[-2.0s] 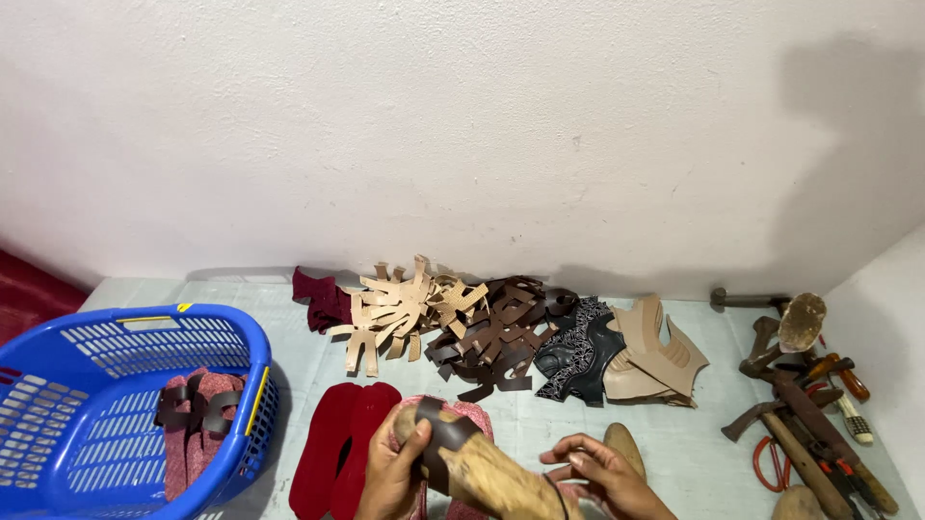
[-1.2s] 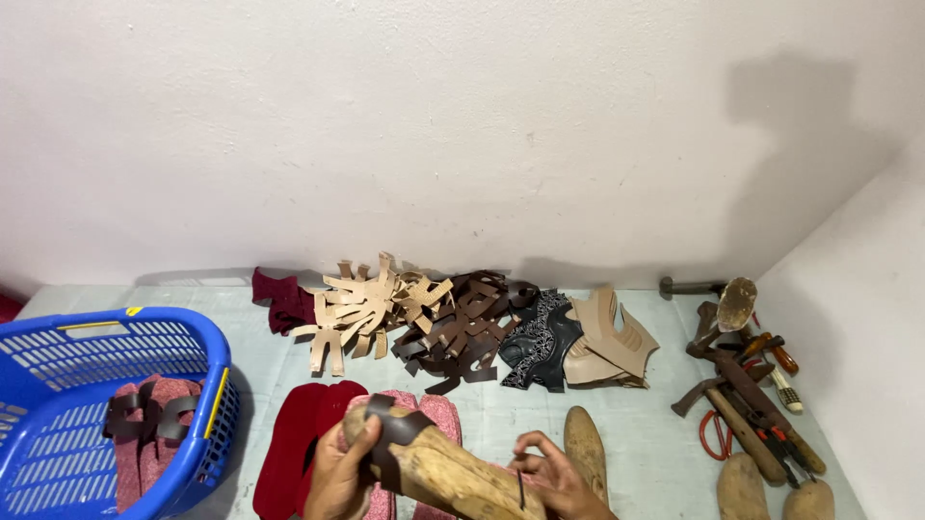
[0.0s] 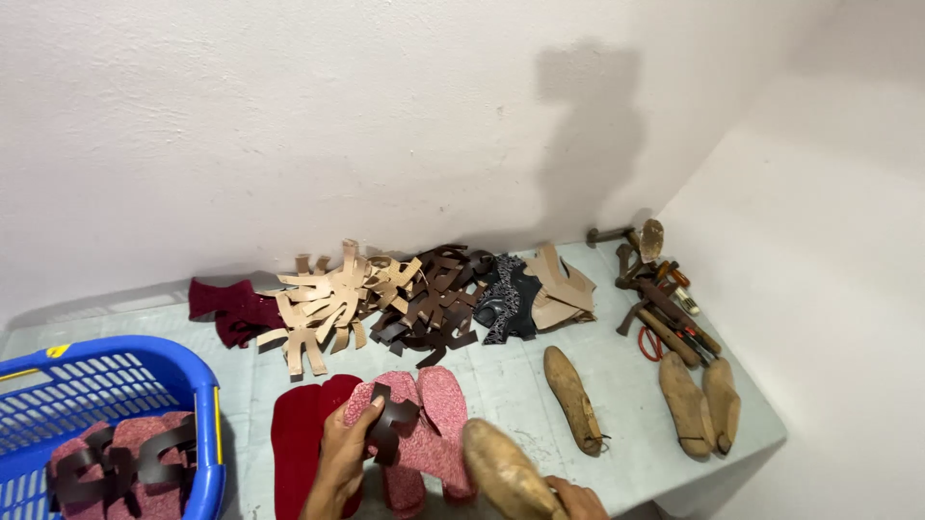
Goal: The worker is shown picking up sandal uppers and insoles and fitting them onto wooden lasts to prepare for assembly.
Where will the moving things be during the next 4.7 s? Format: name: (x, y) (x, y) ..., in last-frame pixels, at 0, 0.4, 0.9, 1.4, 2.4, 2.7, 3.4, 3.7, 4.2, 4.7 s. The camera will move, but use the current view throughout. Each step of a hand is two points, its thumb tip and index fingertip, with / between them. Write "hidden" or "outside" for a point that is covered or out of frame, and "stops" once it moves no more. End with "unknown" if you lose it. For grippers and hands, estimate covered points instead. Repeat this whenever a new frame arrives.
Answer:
pink sandal with dark brown strap: (409, 433) (436, 477) (462, 456) (475, 435) (504, 436) (491, 439) (484, 441) (447, 478) outside outside
wooden shoe last: (509, 474) (559, 458) (555, 411) (545, 390) stops
left hand: (379, 400)/(382, 401) (415, 431)/(416, 431) (444, 420)/(444, 417) (459, 399)/(456, 399) (495, 403)/(479, 400) (443, 397)/(462, 397) (467, 449)/(447, 432) (459, 510)/(422, 468) outside outside
right hand: (547, 503)/(549, 475) (556, 489)/(586, 472) (551, 435)/(573, 424) (544, 412)/(564, 401) (521, 429)/(503, 399) (512, 436)/(494, 405) (496, 435)/(484, 400) (460, 472)/(451, 436) outside outside

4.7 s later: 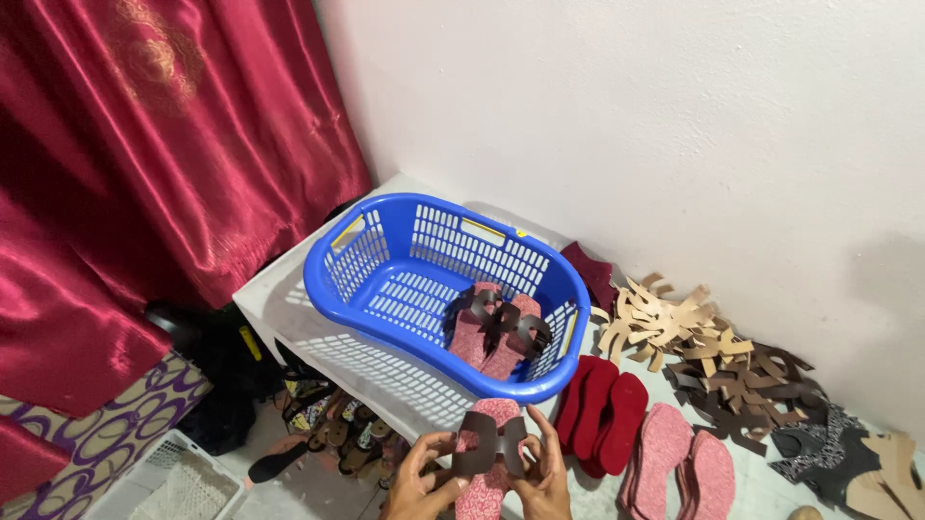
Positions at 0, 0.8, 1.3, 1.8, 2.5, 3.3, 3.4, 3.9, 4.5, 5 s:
pink sandal with dark brown strap: (487, 461) (492, 329) (477, 306) (476, 303) (467, 314) (483, 316) stops
left hand: (463, 480)/(450, 436) (475, 338)/(474, 331) (469, 301)/(463, 298) (466, 307)/(459, 287) (463, 319)/(462, 300) (450, 415)/(465, 423) (470, 432)/(478, 425) (560, 507)/(558, 498) outside (702, 485)/(694, 482)
right hand: (499, 473)/(530, 409) (506, 336)/(537, 298) (476, 332)/(485, 327) (472, 323)/(483, 319) (467, 345)/(484, 332) (525, 443)/(547, 429) (534, 462)/(557, 448) outside outside outside

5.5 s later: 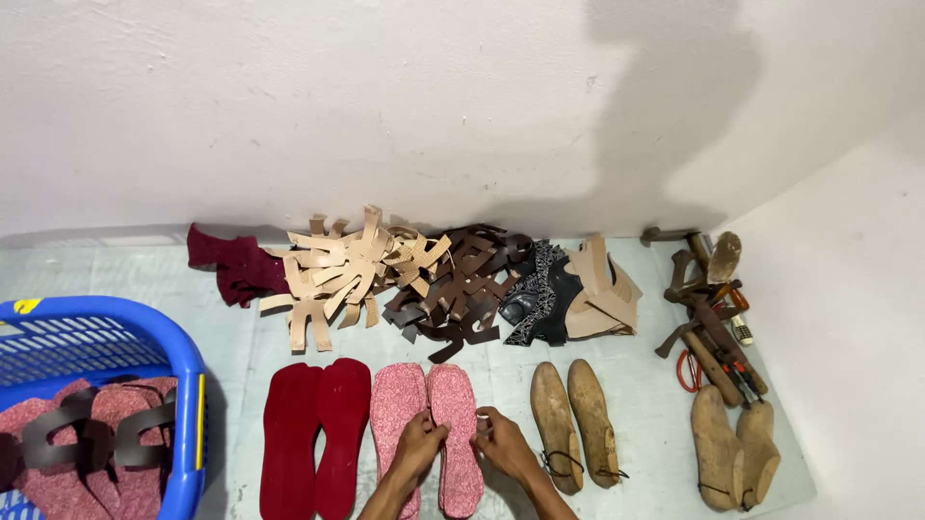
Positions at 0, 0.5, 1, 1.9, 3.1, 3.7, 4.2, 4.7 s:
wooden shoe last: (594, 422) (594, 422) (594, 422) (598, 412) (549, 415) (491, 405) (493, 422) (488, 425)
pink speckled insole: (457, 438) (461, 434) (479, 444) (538, 441) (488, 430) (456, 396) (446, 400) (437, 381)
left hand: (447, 428)/(440, 418) (455, 427)/(441, 412) (470, 446)/(453, 406) (534, 444)/(514, 423) (489, 444)/(465, 414) (472, 450)/(443, 390) (536, 504)/(427, 374) (536, 516)/(475, 393)
right hand: (473, 435)/(477, 415) (478, 430)/(483, 412) (513, 442)/(516, 416) (595, 443)/(619, 416) (553, 469)/(566, 408) (493, 475)/(519, 403) (489, 488)/(517, 401) (482, 499)/(515, 403)

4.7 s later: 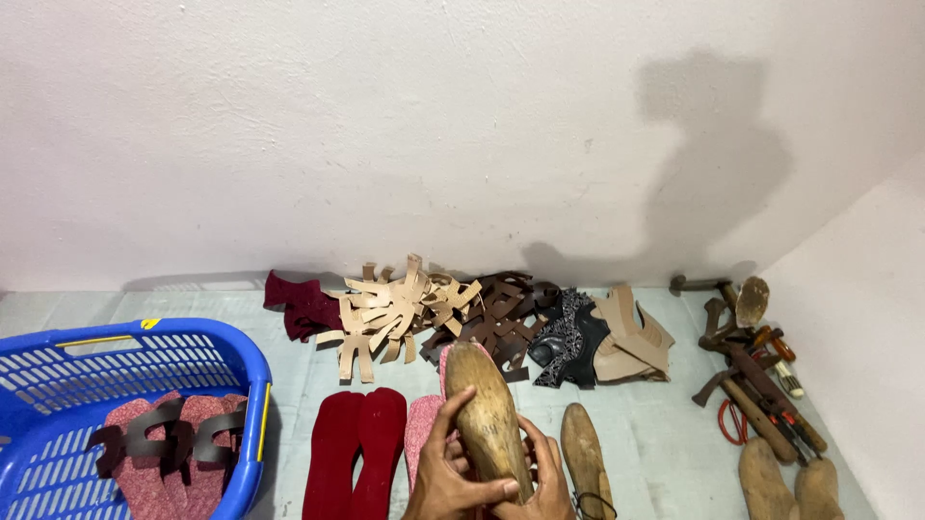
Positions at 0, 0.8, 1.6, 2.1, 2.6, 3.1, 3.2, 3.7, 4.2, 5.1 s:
wooden shoe last: (487, 420) (451, 407) (437, 402) (435, 401) (429, 406) (474, 438) (472, 438) (437, 425) (425, 423) (428, 424)
pink speckled insole: (447, 383) hidden hidden hidden hidden (534, 493) (535, 495) (482, 444) (449, 410) (408, 409)
dark brown H-shaped sandal upper: hidden hidden hidden hidden hidden hidden hidden (489, 371) (489, 371) (485, 347)
left hand: (516, 485)/(474, 389) (462, 423)/(406, 366) (438, 421)/(380, 364) (423, 415)/(370, 369) (392, 407)/(367, 371) (447, 449)/(430, 382) (449, 450)/(434, 386) (428, 447)/(393, 394) (420, 462)/(383, 424) (409, 452)/(400, 419)
right hand: (485, 493)/(521, 416) (486, 490)/(517, 432) (523, 477)/(531, 469) (530, 487)/(531, 490) (517, 483)/(517, 486) (526, 457)/(520, 456) (526, 456)/(521, 456) (501, 475)/(501, 475) (499, 388)/(501, 392) (490, 355)/(490, 350)

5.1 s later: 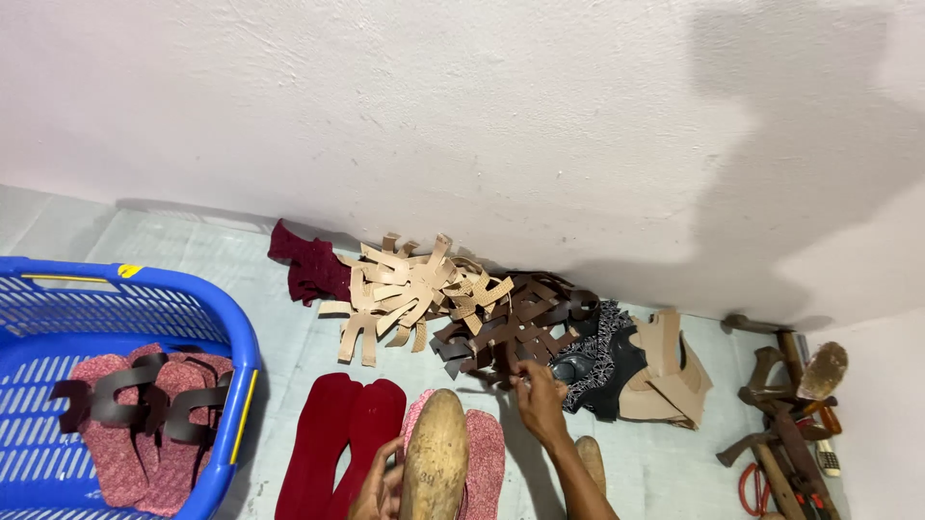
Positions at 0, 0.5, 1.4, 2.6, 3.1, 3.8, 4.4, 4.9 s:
wooden shoe last: (435, 461) (454, 489) outside (494, 509) (494, 502) (495, 502) (504, 510) (506, 506)
pink speckled insole: (412, 428) (440, 441) hidden (515, 416) (512, 407) (517, 414) (523, 421) (527, 421)
dark brown H-shaped sandal upper: (509, 364) (548, 435) (523, 480) (517, 478) (517, 480) (511, 470) (515, 476) (517, 478)
left hand: (408, 489)/(400, 431) outside/(410, 443) outside/(443, 460) outside/(441, 459) outside/(439, 455) outside/(439, 454) outside/(459, 463) (458, 518)/(459, 463)
right hand: (514, 377)/(515, 371) (575, 448)/(572, 431) (581, 507)/(585, 468) (545, 513)/(559, 489) outside/(564, 486) (538, 505)/(537, 473) (539, 500)/(534, 487) (541, 501)/(540, 484)

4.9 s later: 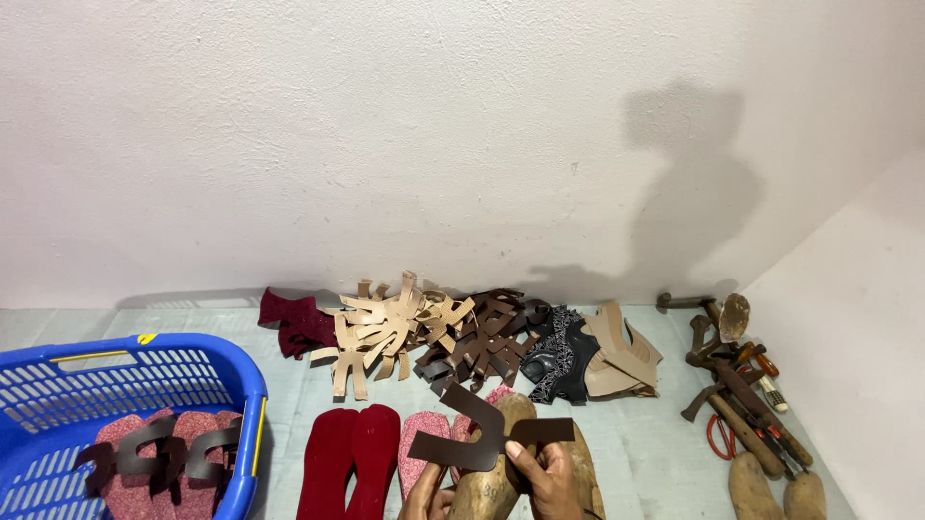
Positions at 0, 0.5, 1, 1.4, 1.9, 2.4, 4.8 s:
dark brown H-shaped sandal upper: (496, 439) (500, 436) (497, 438) (502, 431) (499, 431) (500, 437) (535, 493)
left hand: (453, 481)/(450, 445) (457, 480)/(459, 450) (457, 480)/(456, 449) (466, 483)/(439, 441) (477, 488)/(458, 424) (480, 495)/(455, 430) (485, 452)/(482, 447)

